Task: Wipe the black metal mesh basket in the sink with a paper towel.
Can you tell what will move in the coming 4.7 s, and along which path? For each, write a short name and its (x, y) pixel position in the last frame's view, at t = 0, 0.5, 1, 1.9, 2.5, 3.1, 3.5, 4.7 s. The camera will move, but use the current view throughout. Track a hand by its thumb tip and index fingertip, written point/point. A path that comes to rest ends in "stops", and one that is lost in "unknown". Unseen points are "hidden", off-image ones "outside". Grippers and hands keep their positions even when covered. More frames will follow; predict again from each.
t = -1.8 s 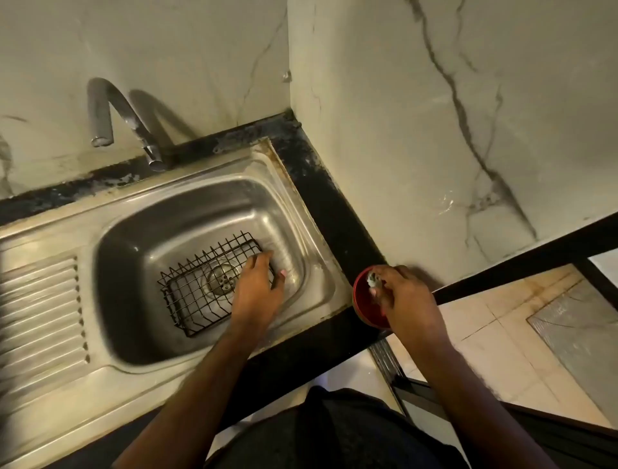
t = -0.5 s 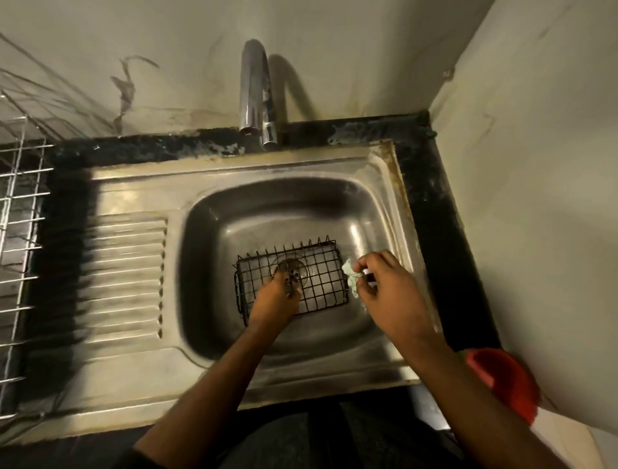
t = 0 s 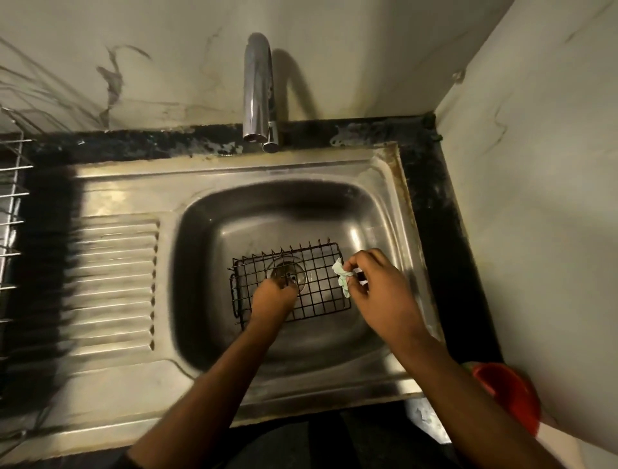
black wire mesh basket: (290, 281) (276, 297) (241, 324) (239, 314) (233, 314) (221, 300) (219, 307) (255, 269)
crumpled pale green paper towel: (343, 275) (334, 278) (298, 309) (263, 310) (290, 275) (267, 298) (290, 289) (402, 258)
left hand: (295, 284)/(296, 288) (288, 295)/(276, 307) (268, 315)/(236, 333) (280, 324)/(241, 296) (285, 328)/(242, 293) (262, 313)/(220, 291) (263, 311)/(220, 290) (216, 303)/(278, 306)
right hand: (349, 278)/(346, 268) (342, 281)/(339, 266) (307, 310)/(304, 281) (252, 342)/(239, 310) (303, 298)/(291, 284) (281, 332)/(257, 304) (310, 314)/(303, 259) (371, 240)/(362, 241)

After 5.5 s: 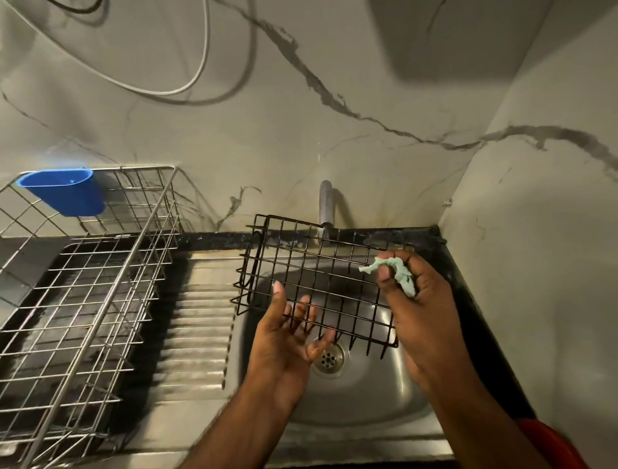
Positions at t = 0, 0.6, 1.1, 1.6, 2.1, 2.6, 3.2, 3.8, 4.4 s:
black wire mesh basket: (321, 282) (312, 292) (323, 301) (319, 304) (336, 310) (344, 316) (337, 311) (350, 320) (350, 310)
crumpled pale green paper towel: (395, 271) (387, 283) (356, 247) (333, 271) (352, 251) (378, 226) (336, 255) (346, 229) (306, 226)
left hand: (287, 284)/(304, 298) (276, 277)/(294, 297) (292, 278)/(315, 290) (282, 270)/(311, 297) (298, 266)/(323, 295) (307, 269)/(328, 297) (300, 266)/(340, 286) (306, 273)/(335, 297) (305, 275)/(343, 286)
right hand: (379, 267)/(377, 253) (383, 284)/(383, 271) (353, 253)/(354, 230) (352, 295)/(330, 260) (370, 273)/(353, 236) (397, 235)/(389, 213) (350, 278)/(338, 252) (363, 240)/(354, 223) (318, 270)/(300, 248)

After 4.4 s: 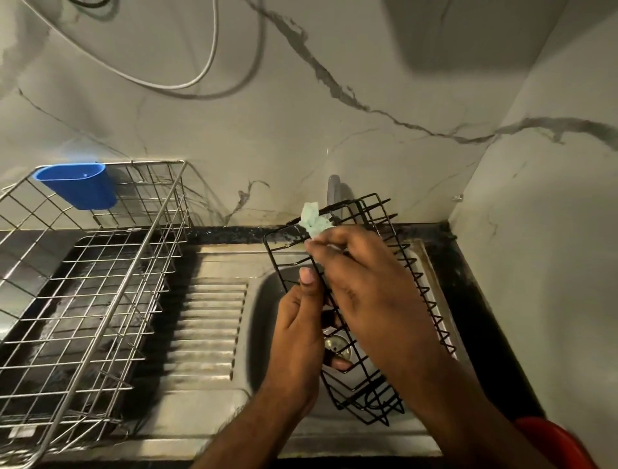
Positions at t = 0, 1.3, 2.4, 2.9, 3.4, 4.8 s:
black wire mesh basket: (357, 305) (343, 298) (342, 291) (333, 281) (325, 254) (315, 272)
crumpled pale green paper towel: (314, 219) (310, 233) (357, 215) (356, 220) (296, 306) (365, 235)
left hand: (313, 269)/(350, 280) (360, 299)/(353, 277) (304, 260)/(334, 280) (268, 254)/(306, 283) (271, 254)/(310, 275) (293, 263)/(295, 264)
right hand: (325, 264)/(307, 242) (348, 271)/(317, 234) (380, 263)/(359, 232) (388, 260)/(366, 232) (329, 342)/(295, 327) (390, 276)/(375, 242)

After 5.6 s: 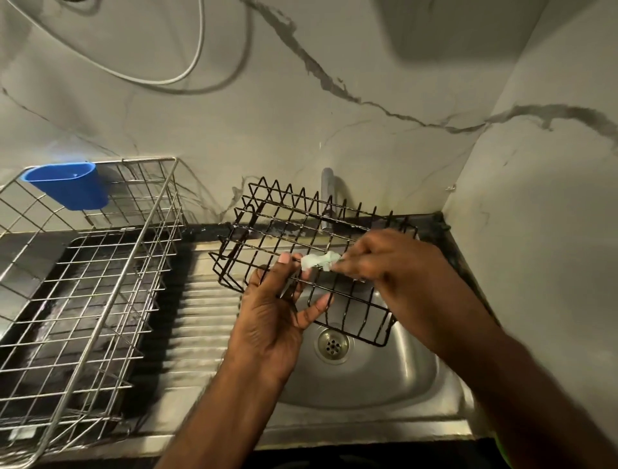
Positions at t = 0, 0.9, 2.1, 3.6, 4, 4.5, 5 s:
black wire mesh basket: (314, 259) (310, 269) (302, 269) (286, 269) (290, 267) (308, 262) (329, 273)
crumpled pale green paper towel: (321, 261) (344, 266) (358, 225) (361, 264) (375, 244) (389, 266) (410, 267)
left hand: (292, 253)/(297, 250) (291, 263)/(292, 260) (270, 261)/(275, 258) (262, 266)/(259, 268) (265, 266)/(263, 267) (282, 263)/(283, 266) (285, 277)/(312, 284)
right hand: (353, 273)/(331, 266) (387, 267)/(360, 261) (381, 271)/(369, 232) (365, 286)/(355, 272) (407, 258)/(394, 244) (388, 245)/(374, 256) (407, 249)/(406, 261)

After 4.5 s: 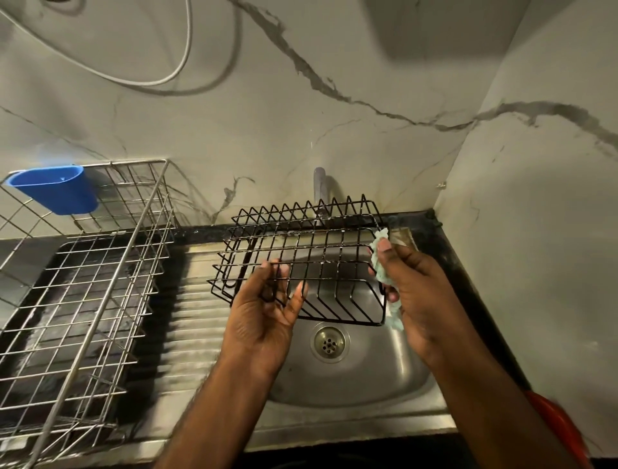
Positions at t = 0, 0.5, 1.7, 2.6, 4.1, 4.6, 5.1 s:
black wire mesh basket: (301, 261) (323, 271) (324, 293) (310, 294) (323, 296) (334, 296) (330, 295)
crumpled pale green paper towel: (381, 263) (402, 263) (361, 266) (379, 230) (351, 244) (353, 243) (365, 246)
left hand: (275, 263)/(277, 265) (279, 276)/(306, 283) (314, 243)/(310, 227) (354, 299)/(323, 300) (346, 285)/(326, 298) (315, 275)/(303, 283) (294, 274)/(287, 282)
right hand: (380, 242)/(367, 253) (399, 245)/(398, 258) (363, 260)/(351, 266) (384, 229)/(382, 220) (379, 251)/(363, 224) (374, 250)/(360, 233) (379, 248)/(367, 232)

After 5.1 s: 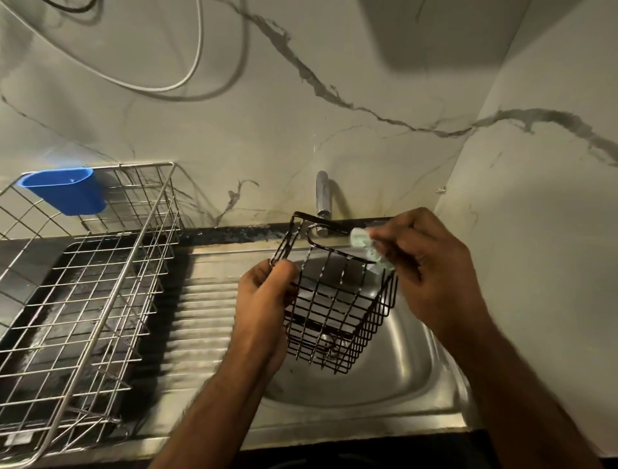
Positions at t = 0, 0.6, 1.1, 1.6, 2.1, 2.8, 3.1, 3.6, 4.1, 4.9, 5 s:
black wire mesh basket: (333, 292) (328, 295) (324, 292) (335, 287) (327, 286) (324, 273) (320, 265) (335, 267) (342, 280) (313, 319) (310, 317)
crumpled pale green paper towel: (367, 245) (364, 236) (361, 231) (361, 244) (372, 259) (372, 246) (377, 248) (388, 256) (384, 266) (348, 295) (347, 298)
left hand: (299, 271)/(291, 279) (288, 271)/(279, 278) (279, 270)/(272, 277) (279, 270)/(271, 281) (271, 272)/(263, 287) (262, 271)/(257, 287) (271, 270)/(264, 284) (298, 263)/(312, 267) (303, 284)/(298, 300) (296, 244)/(280, 287) (292, 248)/(280, 286)
right hand: (381, 247)/(369, 231) (393, 257)/(381, 235) (392, 258)/(379, 238) (371, 245)/(362, 216) (393, 270)/(382, 240) (383, 263)/(372, 242) (363, 250)/(370, 246) (398, 237)/(385, 240) (392, 243)/(375, 249) (338, 290)/(325, 285) (336, 294)/(321, 277)

